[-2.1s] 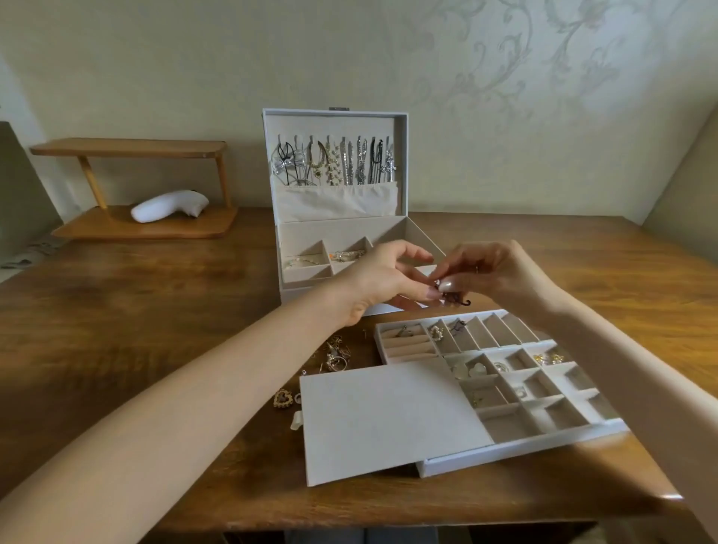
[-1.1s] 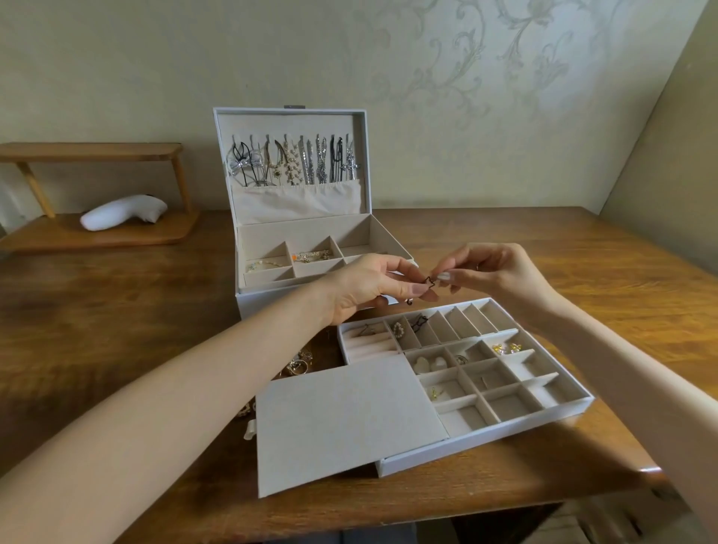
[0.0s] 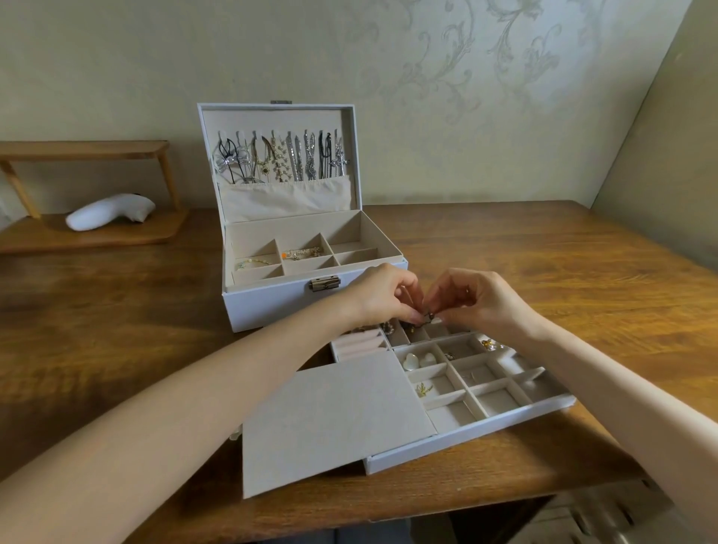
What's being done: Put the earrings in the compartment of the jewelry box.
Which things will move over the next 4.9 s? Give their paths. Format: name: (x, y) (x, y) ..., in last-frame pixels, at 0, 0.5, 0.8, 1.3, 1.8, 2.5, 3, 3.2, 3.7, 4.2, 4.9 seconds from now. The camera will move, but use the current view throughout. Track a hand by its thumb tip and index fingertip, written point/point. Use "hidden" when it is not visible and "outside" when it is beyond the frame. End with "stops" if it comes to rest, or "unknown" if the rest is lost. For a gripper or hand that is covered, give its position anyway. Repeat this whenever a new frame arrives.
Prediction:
black bow earring: (427, 319) (421, 321) (421, 322) (420, 326) stops
small gold drop earring: hidden hidden hidden hidden (289, 360) (289, 355) (290, 339) (295, 296) (317, 278) (325, 263) (354, 267)
left hand: (421, 323)/(419, 312) (418, 327)/(411, 319) (414, 328)/(407, 319) (412, 327)/(407, 322) (319, 289)/(328, 290) (273, 330)/(274, 329) (295, 326)/(294, 317) (293, 299)/(303, 300) (314, 270)/(317, 274) (314, 256)/(322, 265) (353, 277)/(354, 268)
right hand: (439, 323)/(429, 308) (433, 322)/(422, 304) (434, 322)/(421, 300) (433, 321)/(420, 295) (408, 295)/(398, 287) (289, 350)/(289, 341) (306, 334)/(300, 327) (301, 301)/(303, 297) (323, 280)/(325, 280) (344, 277)/(332, 259) (352, 268)/(355, 261)

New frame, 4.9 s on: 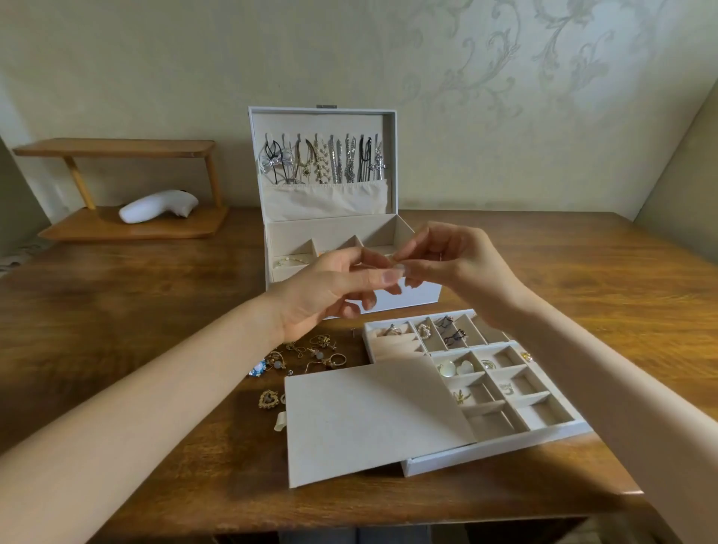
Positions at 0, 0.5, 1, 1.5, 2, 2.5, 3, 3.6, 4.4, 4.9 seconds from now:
small gold drop earring: (399, 270) (407, 279) (409, 276) (404, 267) (412, 279) (426, 280) (433, 283) (432, 283) (444, 291) (472, 291)
left hand: (398, 280)/(397, 272) (400, 296)/(407, 280) (403, 270)/(402, 271) (400, 263)/(401, 265) (410, 279)/(406, 278) (414, 273)/(419, 282) (425, 275)/(428, 283) (425, 276)/(428, 284) (436, 280)/(439, 287) (471, 287)/(468, 295)
right hand: (396, 272)/(401, 265) (408, 266)/(403, 255) (412, 261)/(410, 253) (404, 279)/(404, 279) (418, 283)/(419, 283) (430, 287)/(435, 288) (443, 292)/(436, 269) (437, 288)/(433, 281) (447, 287)/(441, 297) (472, 303)/(465, 306)

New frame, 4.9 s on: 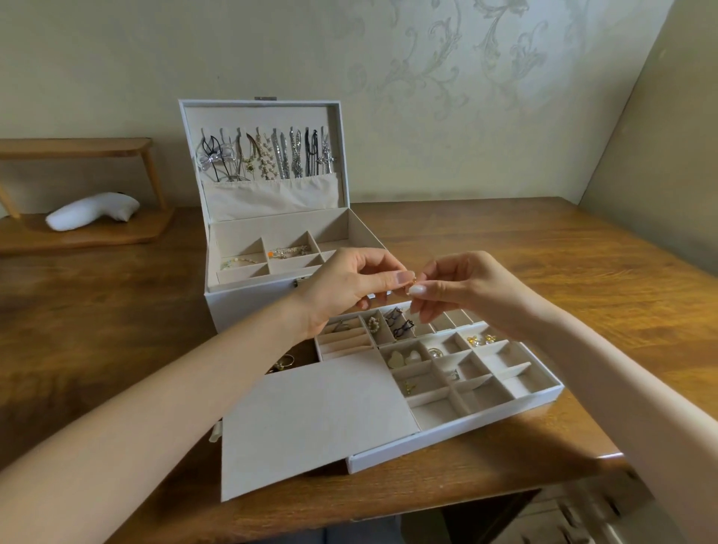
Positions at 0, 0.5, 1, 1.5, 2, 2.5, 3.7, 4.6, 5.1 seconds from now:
small gold drop earring: (413, 282) (421, 294) (420, 277) (435, 291) (441, 302) (439, 303) (431, 301) (434, 292) (428, 286)
left hand: (413, 277)/(410, 285) (426, 282)/(420, 282) (417, 274)/(417, 278) (396, 265)/(392, 267) (393, 273)/(402, 277) (405, 289)/(442, 297) (402, 283)/(417, 294) (435, 286)/(432, 290) (429, 278)/(427, 291)
right hand: (414, 293)/(409, 296) (428, 289)/(426, 289) (430, 280)/(430, 277) (440, 291)/(440, 290) (447, 303)/(447, 304) (448, 313)/(443, 310) (431, 303)/(436, 301) (436, 288)/(439, 281) (441, 293)/(440, 286)

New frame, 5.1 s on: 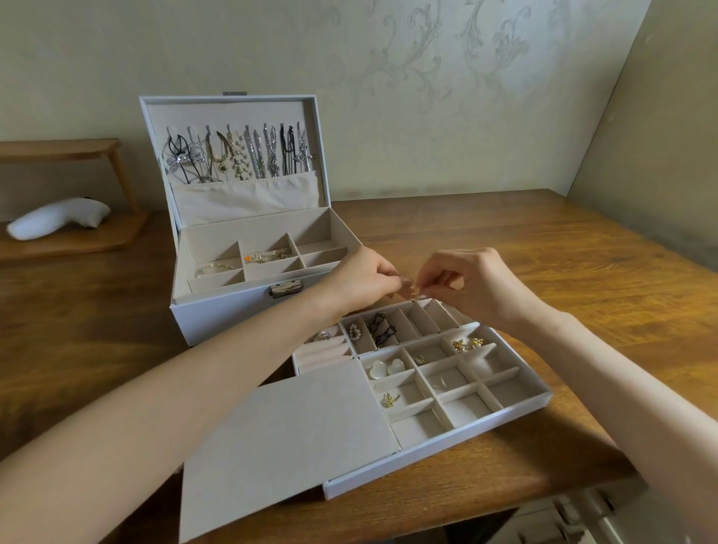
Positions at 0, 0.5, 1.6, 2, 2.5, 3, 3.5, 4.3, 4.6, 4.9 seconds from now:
small gold drop earring: (409, 288) (409, 286) (417, 282) (420, 282) (421, 274) (420, 302) stops
left hand: (411, 281)/(409, 294) (421, 279)/(419, 294) (407, 269)/(414, 279) (406, 276)/(407, 279) (413, 286)/(421, 271) (411, 305)/(413, 296) (418, 289)/(415, 290) (417, 302)/(419, 296) (420, 301)/(419, 297) (414, 293)/(420, 293)
right hand: (424, 295)/(422, 288) (424, 290)/(418, 281) (418, 291)/(424, 285) (427, 283)/(425, 282) (428, 273)/(426, 273) (429, 306)/(426, 307) (432, 308)/(424, 307) (431, 307)/(423, 307) (436, 304)/(424, 301) (424, 304)/(421, 304)

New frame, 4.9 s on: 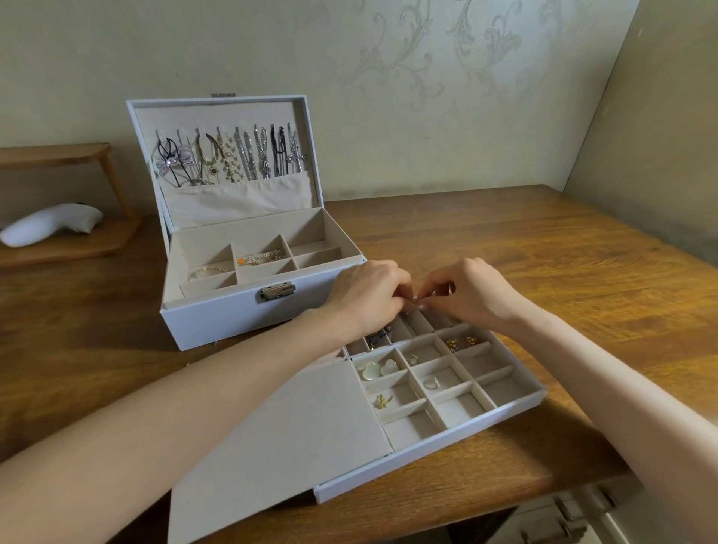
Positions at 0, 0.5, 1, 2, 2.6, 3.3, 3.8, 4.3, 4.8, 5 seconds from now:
small gold drop earring: (414, 303) (410, 301) (398, 309) (419, 287) (413, 284) (409, 270) (424, 266) (398, 267) (408, 297) (408, 300)
left hand: (407, 292)/(412, 293) (401, 293)/(404, 295) (395, 275)/(397, 280) (413, 291)/(415, 284) (412, 272)/(412, 279) (421, 255)/(414, 269) (426, 262)/(420, 271) (401, 265)/(404, 269) (407, 293)/(411, 287) (414, 299)/(413, 293)
right hand: (418, 303)/(414, 304) (414, 303)/(416, 303) (401, 304)/(397, 303) (419, 277)/(424, 276) (418, 280)/(417, 276) (414, 267)/(415, 258) (420, 271)/(429, 268) (404, 268)/(407, 258) (416, 293)/(422, 276) (420, 294)/(419, 280)

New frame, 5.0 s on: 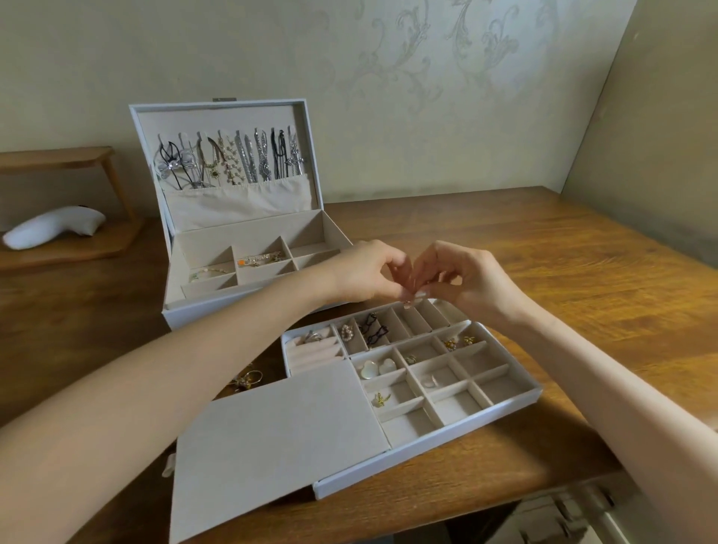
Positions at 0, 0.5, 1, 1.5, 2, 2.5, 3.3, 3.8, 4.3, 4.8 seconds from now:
small gold drop earring: (408, 301) (400, 315) (402, 312) (405, 313) (408, 315) (404, 315) (406, 312) (413, 313) hidden hidden
white tray cover panel with pull tab: (275, 441) (275, 441) (275, 441) (275, 441) (275, 441) (275, 441) (275, 441) (275, 441) (275, 441) (281, 411)
left hand: (414, 299)/(412, 293) (409, 307)/(403, 305) (413, 303)/(407, 305) (413, 305)/(409, 305) (414, 312)/(411, 312) (413, 310)/(409, 311) (411, 301)/(409, 299) (284, 299)/(286, 295) (218, 372)/(220, 351) (182, 404)/(187, 372)
right hand: (420, 294)/(419, 281) (444, 273)/(442, 271) (446, 277)/(439, 276) (437, 292)/(433, 291) (429, 319)/(418, 316) (426, 319)/(414, 314) (423, 320)/(414, 316) (424, 291)/(417, 291) (244, 351)/(235, 348) (240, 367)/(287, 372)

